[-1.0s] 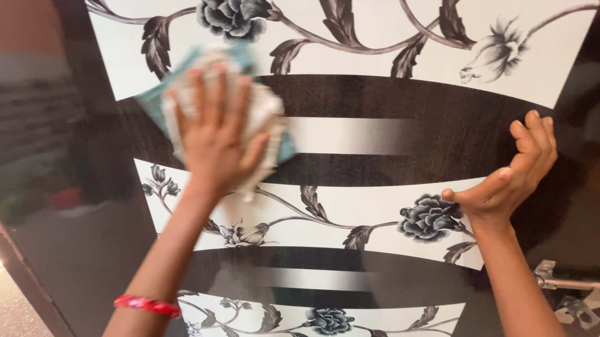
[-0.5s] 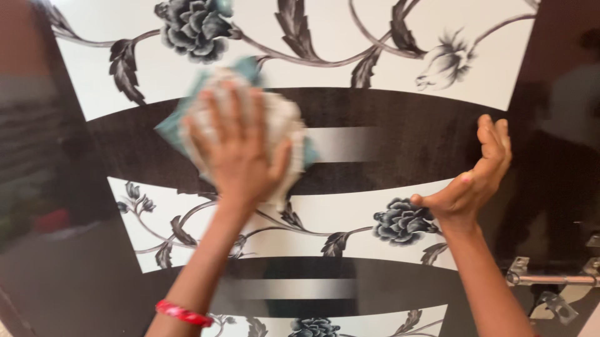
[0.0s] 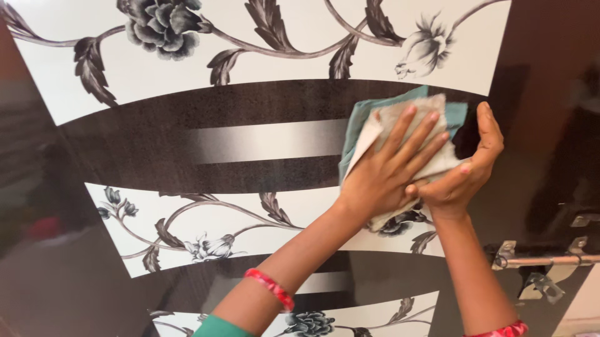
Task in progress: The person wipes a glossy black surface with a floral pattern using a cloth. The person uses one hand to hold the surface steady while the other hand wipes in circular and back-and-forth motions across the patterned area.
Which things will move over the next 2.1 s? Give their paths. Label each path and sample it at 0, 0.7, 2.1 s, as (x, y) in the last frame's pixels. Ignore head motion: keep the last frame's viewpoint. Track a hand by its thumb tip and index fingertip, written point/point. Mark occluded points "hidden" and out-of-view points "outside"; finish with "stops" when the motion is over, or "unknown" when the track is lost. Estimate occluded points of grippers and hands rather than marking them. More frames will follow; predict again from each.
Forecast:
white and teal cleaning cloth: (398, 150) (105, 195) (163, 236)
left hand: (418, 186)/(442, 135) (152, 193)/(110, 160) (203, 247)/(182, 211)
right hand: (463, 166)/(481, 119) (405, 175)/(454, 123) (422, 169)/(443, 133)

